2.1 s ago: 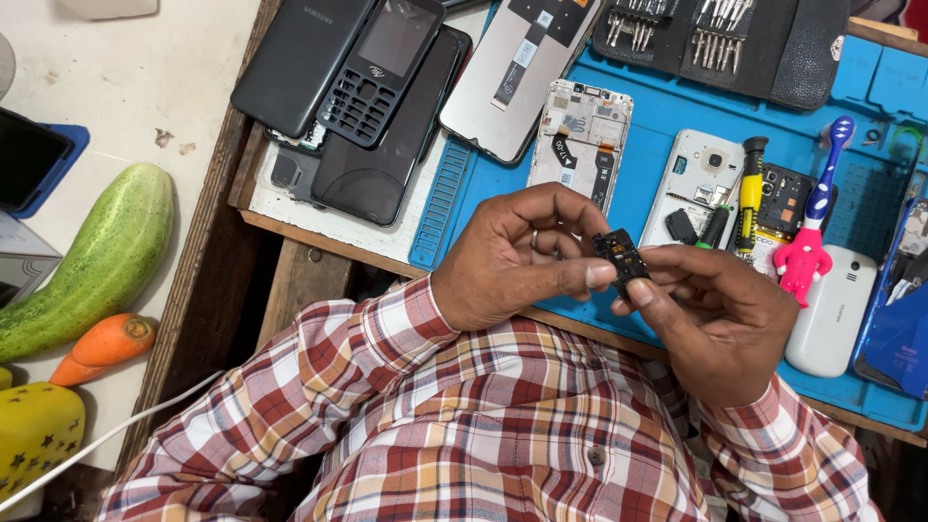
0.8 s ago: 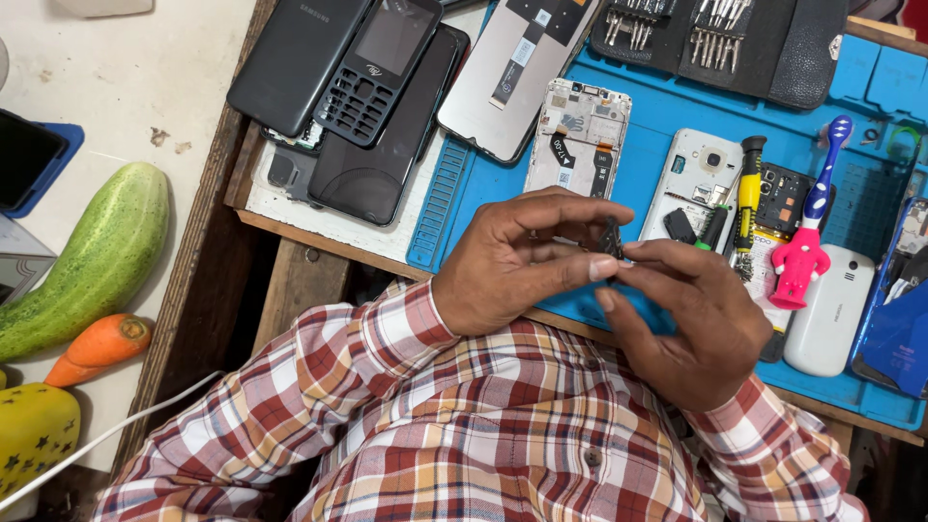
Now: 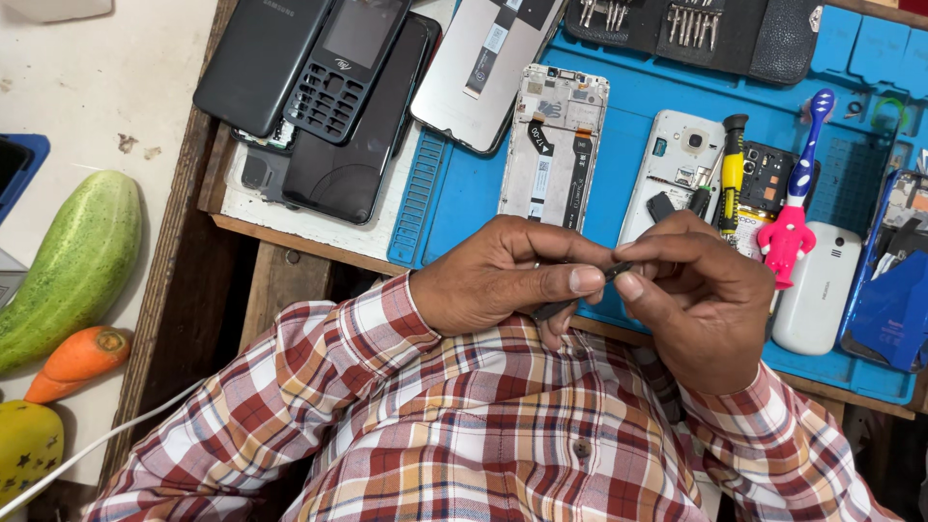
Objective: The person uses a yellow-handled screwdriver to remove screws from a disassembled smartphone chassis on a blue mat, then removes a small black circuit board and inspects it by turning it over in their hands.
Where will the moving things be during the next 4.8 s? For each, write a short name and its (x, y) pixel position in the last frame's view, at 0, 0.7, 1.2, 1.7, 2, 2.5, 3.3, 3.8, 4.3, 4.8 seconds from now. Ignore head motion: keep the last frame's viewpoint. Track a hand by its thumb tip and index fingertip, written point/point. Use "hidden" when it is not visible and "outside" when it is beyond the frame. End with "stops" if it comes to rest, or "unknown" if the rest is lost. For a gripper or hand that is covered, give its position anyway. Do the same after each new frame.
small black circuit board module: (587, 287) (586, 291) (585, 292) (583, 292) (582, 292) (588, 297) (569, 314) (578, 300) (597, 261) (612, 244)
left hand: (587, 273)/(620, 270) (585, 276)/(620, 279) (582, 280)/(616, 285) (580, 279)/(614, 282) (581, 279)/(615, 283) (586, 300)/(617, 291) (579, 358)/(603, 312) (566, 336)/(592, 283) (574, 292)/(586, 248) (568, 252)/(588, 246)
right hand: (624, 278)/(627, 252) (620, 287)/(627, 268) (618, 288)/(623, 268) (616, 289)/(625, 270) (617, 289)/(625, 270) (616, 295)/(629, 278) (602, 306)/(618, 298) (622, 294)/(628, 301) (626, 269)/(645, 252) (638, 250)/(649, 230)

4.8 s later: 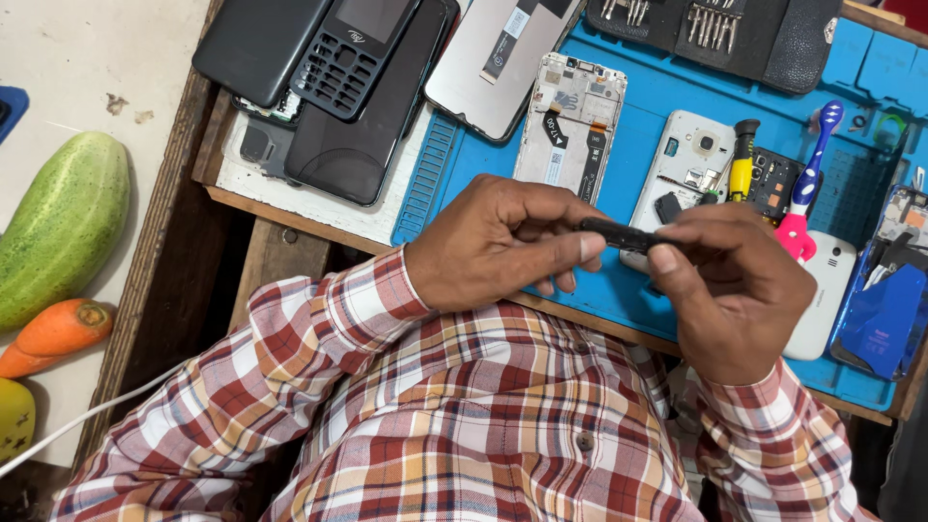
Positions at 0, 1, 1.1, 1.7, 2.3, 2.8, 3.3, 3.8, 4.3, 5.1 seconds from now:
small black circuit board module: (635, 241) (658, 246) (659, 246) (656, 246) (664, 248) (657, 251) (647, 260) (656, 260) (649, 258) (633, 250)
left hand: (594, 247)/(610, 241) (606, 249)/(623, 228) (609, 251)/(625, 232) (609, 252)/(624, 234) (610, 252)/(621, 235) (602, 245)/(612, 236) (601, 236)/(620, 221) (592, 241)/(618, 219) (597, 239)/(615, 219) (588, 227)/(590, 227)
right hand: (659, 249)/(672, 229) (656, 253)/(660, 231) (657, 254)/(661, 231) (653, 254)/(659, 236) (654, 256)/(661, 238) (650, 262)/(661, 240) (643, 267)/(664, 255) (655, 268)/(656, 268) (642, 265)/(664, 241) (624, 267)/(638, 231)

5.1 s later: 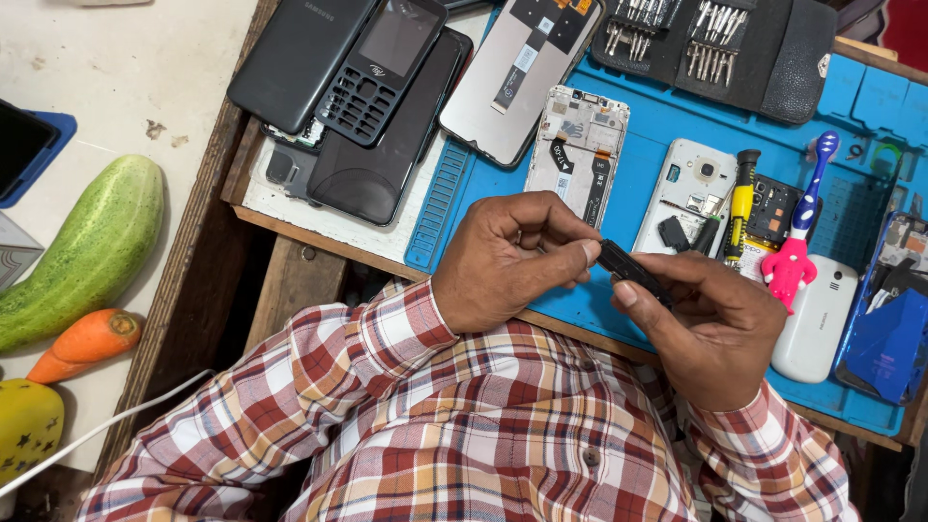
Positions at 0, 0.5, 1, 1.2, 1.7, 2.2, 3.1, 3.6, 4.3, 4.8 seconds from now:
small black circuit board module: (634, 273) (637, 274) (634, 275) (634, 276) (642, 277) (638, 281) (638, 278) (721, 225) outside outside
white smartphone chassis with black flex cables: (571, 174) (571, 174) (571, 174) (571, 174) (571, 174) (571, 174) (571, 174) (571, 174) (571, 174) (603, 185)
left hand: (590, 250)/(592, 250) (590, 252)/(594, 251) (592, 257)/(592, 255) (593, 257)/(591, 254) (595, 265)/(599, 257) (591, 267)/(595, 262) (594, 273)/(591, 272) (532, 152)/(534, 144) (570, 216)/(547, 177) (570, 219)/(569, 160)
right hand: (626, 289)/(639, 254) (627, 288)/(638, 256) (626, 290)/(637, 260) (627, 291)/(637, 261) (633, 289)/(643, 262) (629, 292)/(638, 265) (636, 288)/(634, 267) (718, 242)/(734, 215) outside outside

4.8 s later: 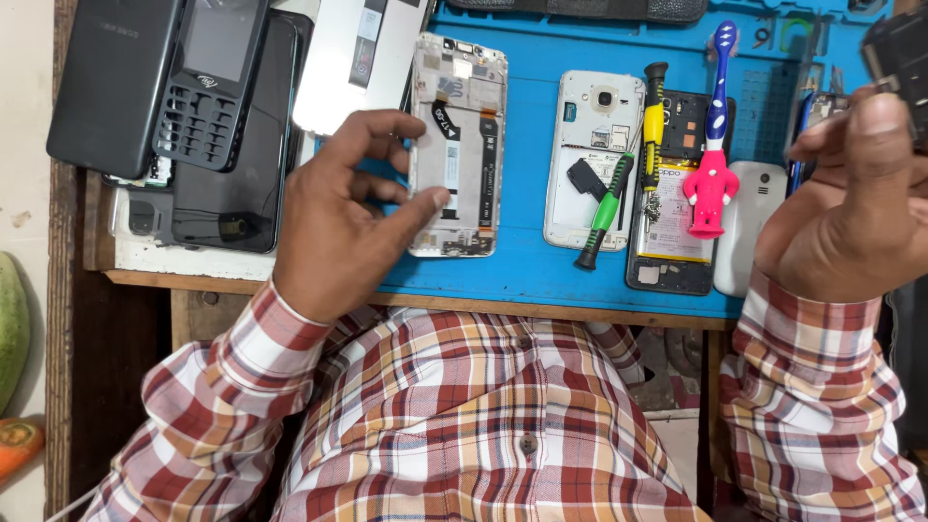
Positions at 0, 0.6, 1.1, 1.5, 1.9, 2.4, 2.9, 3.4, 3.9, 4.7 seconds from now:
small black circuit board module: (905, 65) (827, 83) (715, 161) (666, 168) (658, 177) (660, 205) (611, 207) (597, 195) (576, 183) (487, 231)
white smartphone chassis with black flex cables: (457, 148) (470, 136) (470, 142) (474, 143) (476, 148) (478, 158) (475, 170) (496, 142) (467, 131) (469, 139)
left hand: (440, 192)/(419, 128) (428, 182)/(419, 131) (429, 188)/(420, 136) (426, 180)/(424, 138) (427, 179)/(426, 139) (432, 175)/(436, 134) (438, 176)/(450, 135) (448, 192)/(447, 120) (434, 183)/(442, 107) (426, 181)/(454, 118)
right hand: (849, 132)/(857, 132) (796, 140)/(821, 116) (744, 164)/(718, 157) (736, 151)/(671, 167) (732, 150)/(660, 175) (699, 206)/(666, 187) (603, 244)/(628, 216) (610, 227)/(623, 177) (592, 213)/(595, 161) (500, 260)/(503, 214)

